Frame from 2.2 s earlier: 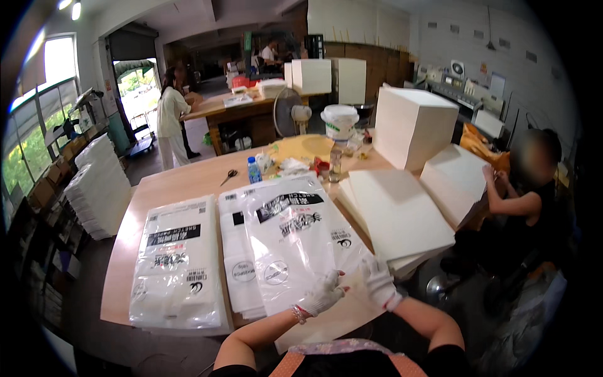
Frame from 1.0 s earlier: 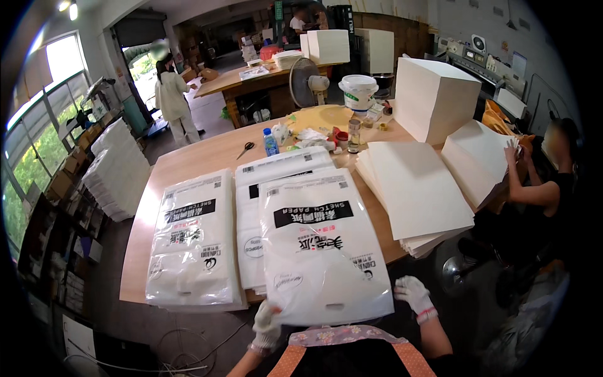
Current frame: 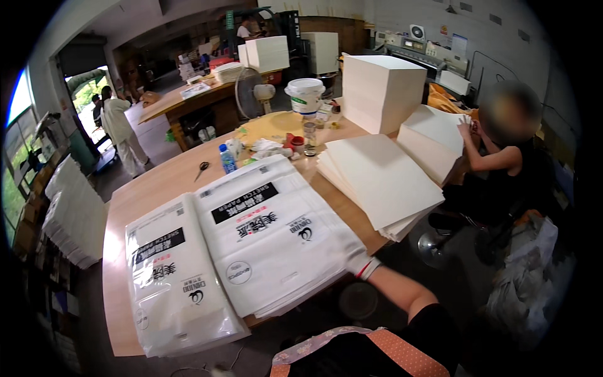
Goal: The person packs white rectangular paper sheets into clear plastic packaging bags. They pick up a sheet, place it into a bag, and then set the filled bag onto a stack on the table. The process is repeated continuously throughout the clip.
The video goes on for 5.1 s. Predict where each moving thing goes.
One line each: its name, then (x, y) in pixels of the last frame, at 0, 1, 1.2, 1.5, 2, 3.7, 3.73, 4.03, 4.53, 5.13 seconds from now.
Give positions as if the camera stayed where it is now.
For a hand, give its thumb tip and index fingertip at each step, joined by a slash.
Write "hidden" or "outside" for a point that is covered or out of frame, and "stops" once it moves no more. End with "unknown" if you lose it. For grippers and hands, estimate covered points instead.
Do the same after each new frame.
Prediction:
printed clear plastic bag: (264, 231) (264, 231) (264, 231) (264, 231) (268, 231) (326, 263) (323, 261) (324, 264) (176, 242) (171, 269)
white paper sheets: (382, 177) (362, 236) (374, 242) (376, 239) (353, 261) (311, 263) (310, 261) (313, 256) (176, 232) hidden
left hand: (216, 359)/(215, 359) (343, 256)/(346, 245) (383, 274)/(375, 254) (335, 279)/(329, 267) (288, 251)/(290, 252) (299, 343)/(292, 336) (295, 340)/(289, 335) (294, 330)/(297, 330) (150, 330)/(135, 324) (219, 349)/(224, 348)
right hand: (332, 248)/(332, 236) (411, 243)/(407, 239) (409, 246)/(394, 248) (395, 263)/(393, 260) (393, 302)/(393, 296) (397, 292)/(390, 283) (397, 289)/(390, 280) (404, 270)/(399, 270) (260, 283)/(252, 280) (355, 237)/(354, 221)

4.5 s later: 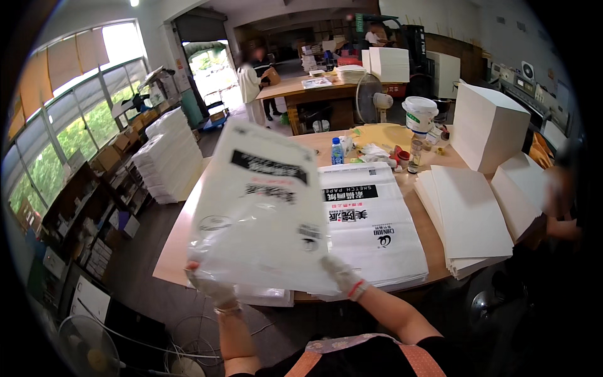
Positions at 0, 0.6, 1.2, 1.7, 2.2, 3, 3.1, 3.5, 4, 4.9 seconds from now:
printed clear plastic bag: (264, 207) (246, 233) (246, 233) (246, 233) (246, 233) (246, 233) (246, 233) (246, 233) (246, 233) hidden
printed clear plastic bag: (363, 221) (363, 221) (363, 221) (363, 221) (361, 219) (343, 208) (361, 210) (375, 233) (393, 260) (270, 211)
white paper sheets: (468, 212) (468, 212) (481, 219) (464, 253) (456, 251) (396, 282) (399, 272) (389, 271) (393, 268) (271, 206)
left hand: (207, 269)/(195, 260) (252, 318)/(256, 319) (424, 250)/(432, 252) (433, 309)/(435, 278) (346, 266)/(342, 261) (413, 231)/(419, 221) (436, 251)/(441, 238) (392, 301)/(398, 291) (320, 337)/(322, 332) (213, 273)/(202, 268)
right hand: (321, 267)/(315, 263) (417, 256)/(421, 240) (447, 263)/(444, 255) (462, 283)/(452, 280) (454, 297)/(454, 291) (415, 296)/(420, 296) (418, 274)/(423, 266) (428, 251)/(431, 238) (427, 310)/(424, 298) (332, 271)/(327, 264)

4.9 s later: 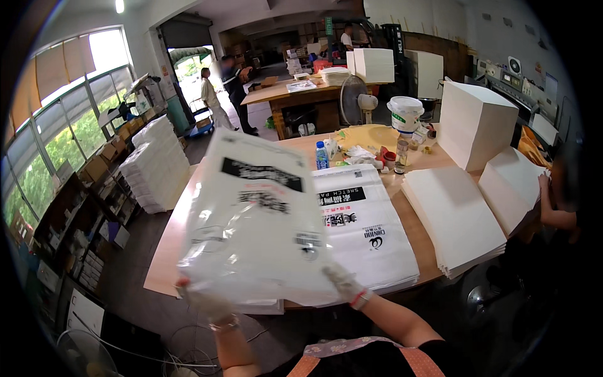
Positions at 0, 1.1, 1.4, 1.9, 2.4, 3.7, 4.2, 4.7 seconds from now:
printed clear plastic bag: (259, 217) (237, 237) stops
printed clear plastic bag: (353, 224) (353, 224) (353, 224) (353, 224) (345, 227) (365, 244) (370, 270) (354, 254)
white paper sheets: (454, 214) (460, 213) (460, 217) (446, 259) (445, 260) (380, 280) (372, 274) (356, 252)
left hand: (203, 280)/(192, 275) (364, 307)/(362, 306) (433, 247)/(439, 252) (432, 305)/(435, 281) (349, 269)/(346, 264) (363, 305)/(363, 295) (312, 339)/(313, 332) (318, 291)/(316, 293)
right hand: (325, 276)/(319, 269) (450, 263)/(459, 243) (451, 258)/(453, 254) (455, 284)/(446, 280) (447, 309)/(448, 300) (430, 269)/(430, 256) (426, 317)/(422, 306) (399, 294)/(391, 288)

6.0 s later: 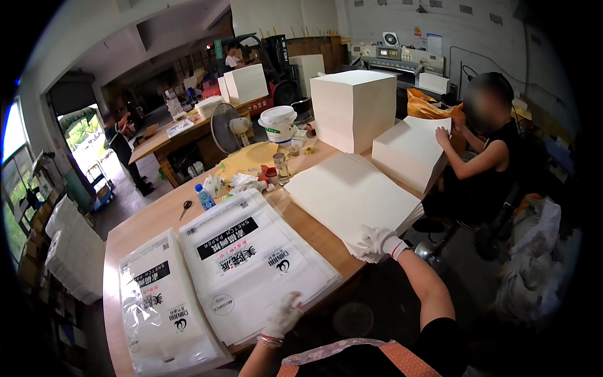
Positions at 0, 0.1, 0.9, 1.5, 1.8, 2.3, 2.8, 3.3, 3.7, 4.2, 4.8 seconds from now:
printed clear plastic bag: (245, 264) (245, 264) (245, 264) (243, 265) (243, 255) (259, 254) (252, 228) (261, 246) (278, 297) (274, 274) (156, 309)
white paper sheets: (353, 200) (356, 198) (355, 259) (322, 278) (302, 312) (334, 307) (302, 306) (302, 306) (277, 302) (269, 275) (150, 306)
left hand: (301, 306)/(299, 295) (328, 304)/(330, 294) (348, 307)/(337, 284) (283, 289)/(282, 290) (261, 247)/(262, 248) (341, 255)/(336, 241) (255, 284)/(252, 279) (241, 312)/(243, 309) (268, 376)/(267, 368) (249, 345)/(251, 344) (124, 350)/(123, 345)
right hand: (362, 254)/(363, 228) (362, 248)/(362, 226) (373, 269)/(365, 270) (372, 311)/(373, 308) (356, 336)/(367, 327) (334, 288)/(340, 277) (319, 222)/(319, 216) (342, 270)/(332, 249) (378, 321)/(364, 297) (371, 278)/(367, 273) (212, 343)/(212, 343)

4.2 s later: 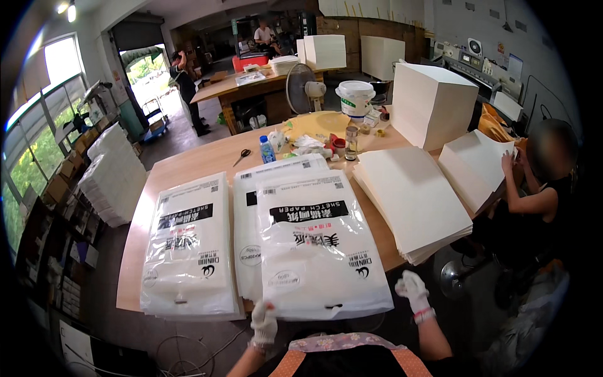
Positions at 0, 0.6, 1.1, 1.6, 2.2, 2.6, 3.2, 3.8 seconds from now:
printed clear plastic bag: (320, 245) (185, 248) (192, 244) stops
printed clear plastic bag: (248, 226) (248, 226) (248, 226) (248, 226) (248, 226) (248, 226) (285, 222) (311, 211)
white paper sheets: (320, 245) (182, 243) hidden hidden hidden hidden hidden hidden
white paper sheets: (415, 198) (415, 198) (415, 198) (424, 197) (399, 258) (408, 256) (339, 279) (344, 277)
left hand: (269, 309)/(271, 308) (137, 280)/(137, 275) (304, 288)/(298, 271) (363, 289)/(364, 283) (371, 285)/(368, 263) (313, 267)/(307, 260) (307, 204)/(305, 207) (363, 250)/(363, 237)
right hand: (406, 280)/(404, 274) (231, 295)/(230, 295) (393, 256)/(400, 239) (412, 236)/(415, 220) (423, 270)/(412, 273) (409, 285)/(409, 278) (376, 331)/(388, 323) (385, 248)/(388, 245)

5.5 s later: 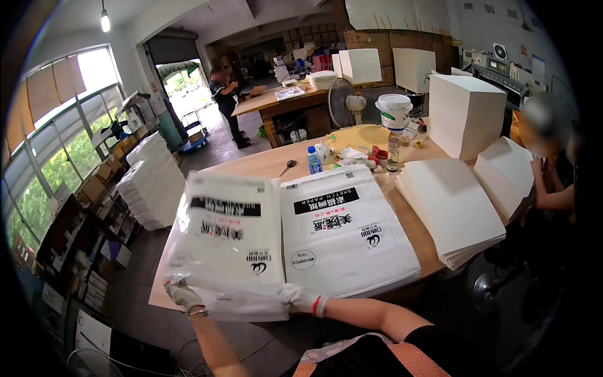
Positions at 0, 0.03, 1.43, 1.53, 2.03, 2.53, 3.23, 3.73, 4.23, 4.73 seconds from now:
printed clear plastic bag: (229, 238) (230, 244) (232, 249) stops
printed clear plastic bag: (341, 229) (341, 229) (341, 229) (341, 229) (341, 229) (335, 230) (358, 216) (357, 234) (368, 264) (346, 250)
white paper sheets: (450, 203) (450, 203) (446, 242) (434, 254) (436, 258) (419, 266) (410, 276) (377, 273) (364, 273) (343, 248)
left hand: (169, 281)/(171, 274) (176, 285)/(177, 280) (413, 255)/(417, 253) (398, 265)/(400, 259) (410, 301)/(405, 286) (356, 263)/(354, 262) (425, 242)/(428, 227) (349, 300)/(347, 290) (320, 344)/(319, 336) (296, 303)/(300, 305)
right hand: (279, 293)/(278, 293) (275, 295)/(275, 296) (448, 262)/(448, 256) (456, 268)/(454, 262) (436, 284)/(437, 277) (437, 315)/(438, 306) (416, 275)/(422, 267) (429, 253)/(426, 242) (429, 303)/(425, 292) (394, 291)/(389, 288)

